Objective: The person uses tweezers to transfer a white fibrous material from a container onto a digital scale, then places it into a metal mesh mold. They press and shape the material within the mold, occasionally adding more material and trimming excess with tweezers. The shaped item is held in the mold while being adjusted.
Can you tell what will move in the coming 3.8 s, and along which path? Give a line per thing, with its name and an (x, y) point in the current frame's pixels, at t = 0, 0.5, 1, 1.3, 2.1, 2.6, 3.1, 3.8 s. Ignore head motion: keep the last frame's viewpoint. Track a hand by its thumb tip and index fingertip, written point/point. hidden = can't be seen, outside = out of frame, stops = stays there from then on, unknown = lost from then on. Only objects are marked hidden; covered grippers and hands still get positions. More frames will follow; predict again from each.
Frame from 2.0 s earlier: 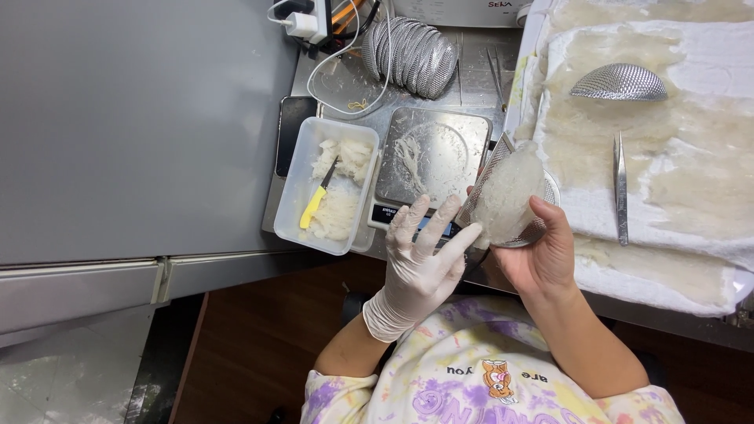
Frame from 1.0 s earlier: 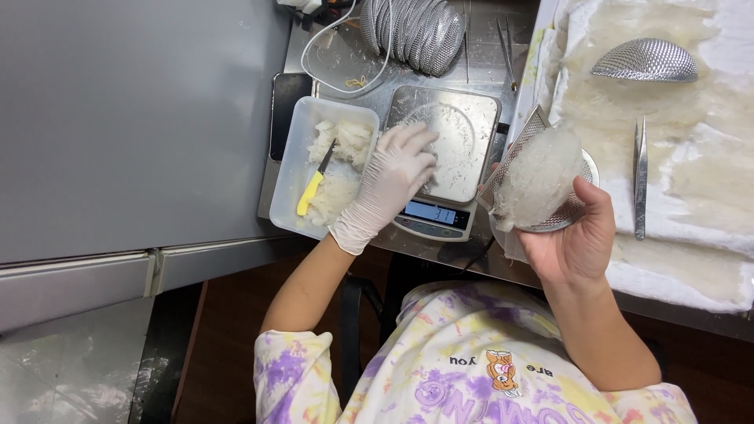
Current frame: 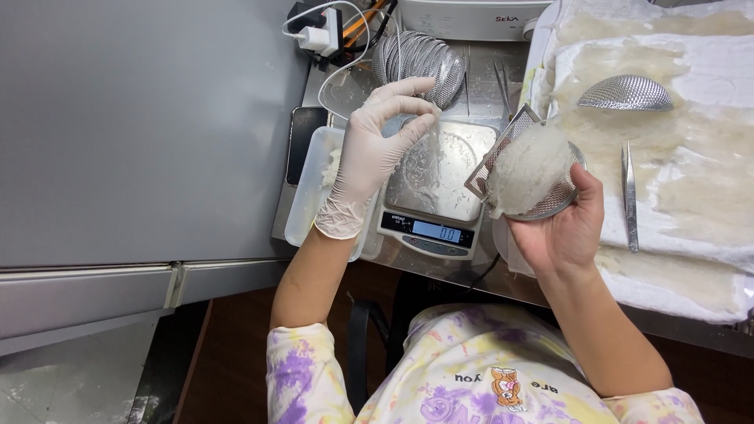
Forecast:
metal mesh mold with white fibrous nest: (527, 168) (527, 125) (450, 135) (418, 160) (402, 175) (401, 178) (407, 185) (406, 183)
clump of white fibrous strands: (432, 147) (436, 155) (413, 188) hidden hidden hidden hidden hidden
left hand: (433, 116)/(437, 113) (434, 127)/(437, 124) (426, 168)/(426, 162) (422, 157)/(421, 151) (418, 138)/(414, 133) (411, 138)/(417, 127) (405, 139)/(423, 143) (408, 130)/(406, 147)
right hand: (576, 164)/(541, 134) (585, 114)/(536, 90) (493, 117)/(444, 100) (452, 133)/(399, 127) (433, 153)/(402, 146) (426, 155)/(399, 150) (431, 156)/(398, 149) (424, 159)/(400, 148)

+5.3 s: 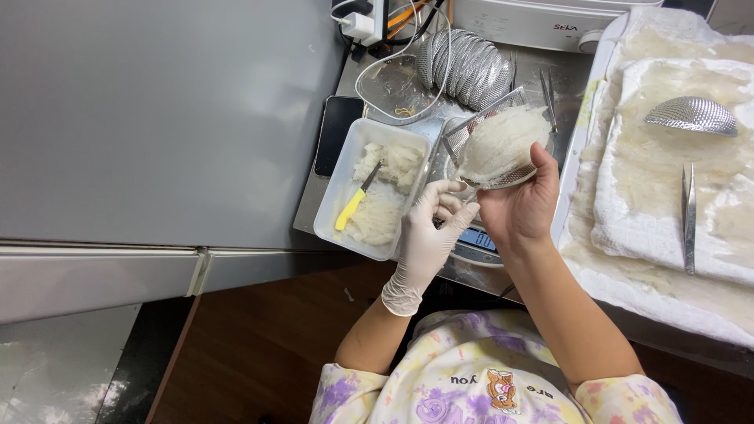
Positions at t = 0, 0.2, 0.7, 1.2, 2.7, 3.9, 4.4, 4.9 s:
metal mesh mold with white fibrous nest: (502, 144) (507, 142) (547, 139) (547, 145) (538, 155) (531, 154) (527, 155) (533, 155)
left hand: (475, 207)/(462, 190) (481, 201)/(475, 197) (476, 183)/(475, 181) (514, 188)/(516, 173) (499, 191)/(514, 178) (491, 186)/(509, 164) (487, 193)/(516, 185) (503, 196)/(526, 189)
right hand: (536, 139)/(513, 121) (540, 141)/(521, 121) (592, 138)/(567, 115) (589, 144)/(563, 120) (563, 161)/(551, 129) (526, 192)/(534, 136) (521, 192)/(529, 151) (545, 175)/(542, 133)

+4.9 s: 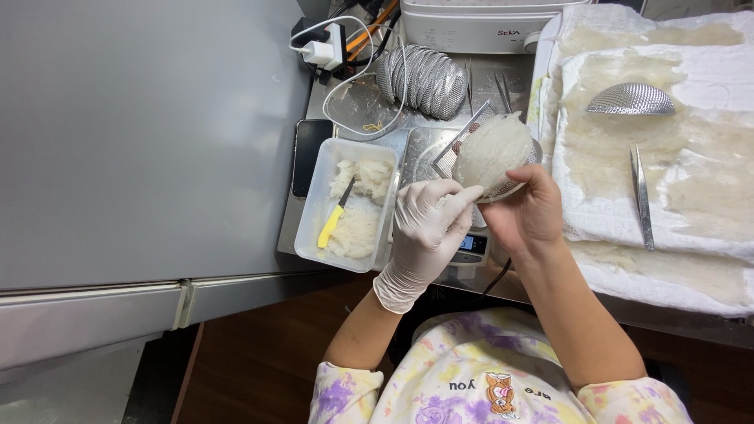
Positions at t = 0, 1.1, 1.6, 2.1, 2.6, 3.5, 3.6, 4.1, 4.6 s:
metal mesh mold with white fibrous nest: (491, 154) (531, 162) (529, 171) (505, 184) (515, 181) (469, 214) (471, 215) (468, 190) (460, 184)
small wisp of white fiber: hidden (435, 189) (436, 188) (435, 172) (432, 158) (507, 153) (511, 155) hidden hidden
left hand: (463, 196)/(481, 187) (431, 193)/(430, 182) (433, 185)/(433, 183) (431, 165)/(431, 157) (423, 156)/(435, 149) (492, 145)/(514, 135) (498, 148)/(519, 137) (478, 184)/(492, 171) (479, 200)/(490, 187)
right hand: (503, 172)/(498, 133) (576, 157)/(552, 131) (575, 162)/(542, 143) (549, 168)/(516, 154) (558, 166)/(525, 153) (497, 193)/(468, 184) (494, 191)/(465, 183) (497, 179)/(466, 171) (486, 176)/(460, 172)

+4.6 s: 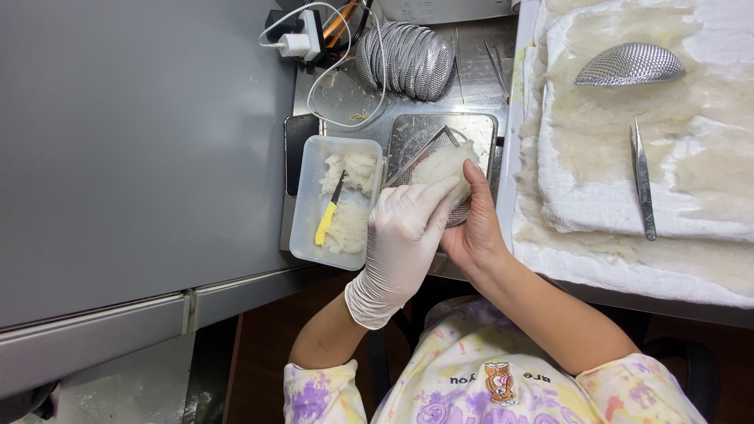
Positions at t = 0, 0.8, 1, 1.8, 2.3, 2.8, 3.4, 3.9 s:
metal mesh mold with white fibrous nest: (441, 172) (447, 172) (447, 172) (446, 173) (451, 170) (453, 175) (695, 163) outside
left hand: (449, 195)/(457, 182) (435, 205)/(445, 191) (434, 206)/(440, 199) (429, 211)/(433, 206) (413, 213)/(422, 199) (412, 202)/(409, 191) (533, 174)/(574, 153) (610, 166)/(609, 172)
right hand: (465, 163)/(443, 158) (462, 163)/(453, 154) (463, 162)/(454, 153) (464, 159)/(456, 152) (474, 156)/(463, 147) (454, 185)/(459, 163) (710, 196)/(707, 125) outside

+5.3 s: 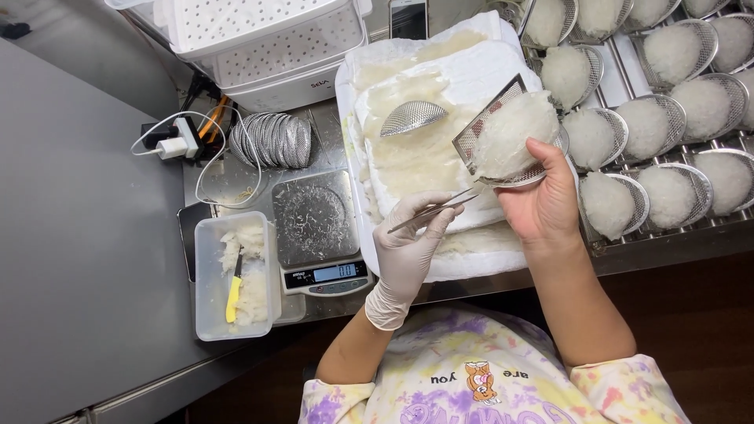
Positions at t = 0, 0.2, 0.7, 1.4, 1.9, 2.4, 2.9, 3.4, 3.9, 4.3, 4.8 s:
metal mesh mold with white fibrous nest: (511, 135) (510, 135) (509, 135) (509, 136) (501, 143) (478, 171) (473, 163) (474, 166) (465, 160) stops
steel tweezers: (432, 211) (435, 207) (436, 209) (421, 207) (393, 195) (468, 141) (463, 164) (476, 152) (471, 171) (468, 175) (431, 181)
left hand: (452, 212)/(446, 199) (456, 211)/(451, 197) (459, 211)/(455, 196) (438, 207)/(439, 197) (414, 195)/(414, 186) (480, 141)/(485, 131) (471, 163)/(475, 155) (484, 148)/(489, 137) (476, 167)/(478, 158) (474, 174)/(475, 164) (443, 180)/(445, 169)
right hand: (529, 133)/(525, 113) (530, 135)/(526, 113) (528, 136)/(524, 114) (530, 134)/(524, 113) (543, 129)/(514, 107) (513, 149)/(477, 132) (511, 147)/(469, 133) (503, 151)/(465, 137) (502, 149)/(462, 136) (486, 152)/(456, 147) (490, 144)/(468, 135)

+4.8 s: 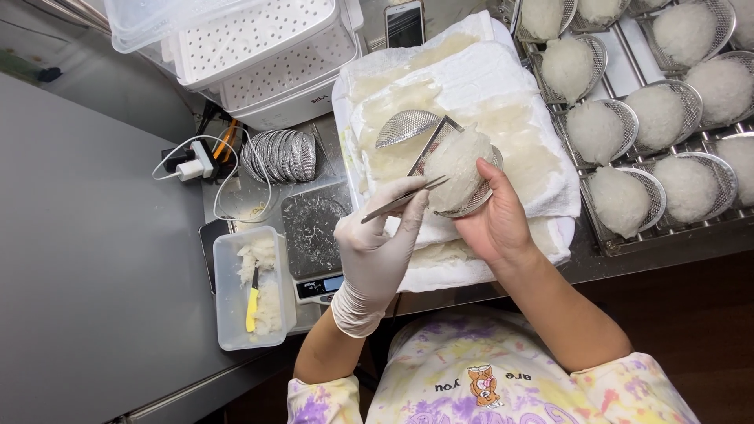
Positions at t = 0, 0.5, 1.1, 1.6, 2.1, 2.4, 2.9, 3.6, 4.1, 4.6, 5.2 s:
metal mesh mold with white fibrous nest: (457, 167) (453, 171) (453, 171) (451, 171) (454, 169) (459, 168) (458, 169) (453, 173) (451, 177) (450, 180) (454, 187)
steel tweezers: (404, 199) (402, 219) (395, 227) (393, 227) (387, 228) (381, 227) (402, 234) (406, 233) (402, 232) (415, 225) (398, 198)
left hand: (424, 194)/(423, 183) (422, 212)/(420, 201) (417, 218)/(414, 210) (415, 217)/(413, 209) (409, 221)/(403, 211) (403, 221)/(398, 213) (420, 230)/(414, 221) (417, 233)/(415, 223) (414, 229)/(412, 221) (421, 224)/(426, 215) (412, 197)/(409, 183)
right hand: (477, 151)/(458, 141) (456, 174)/(457, 156) (452, 176)/(457, 157) (455, 171)/(456, 156) (451, 180)/(458, 158) (459, 177)/(465, 155) (459, 178)/(463, 154) (452, 196)/(459, 165) (442, 215)/(453, 172) (438, 214)/(448, 176) (452, 198)/(457, 173)

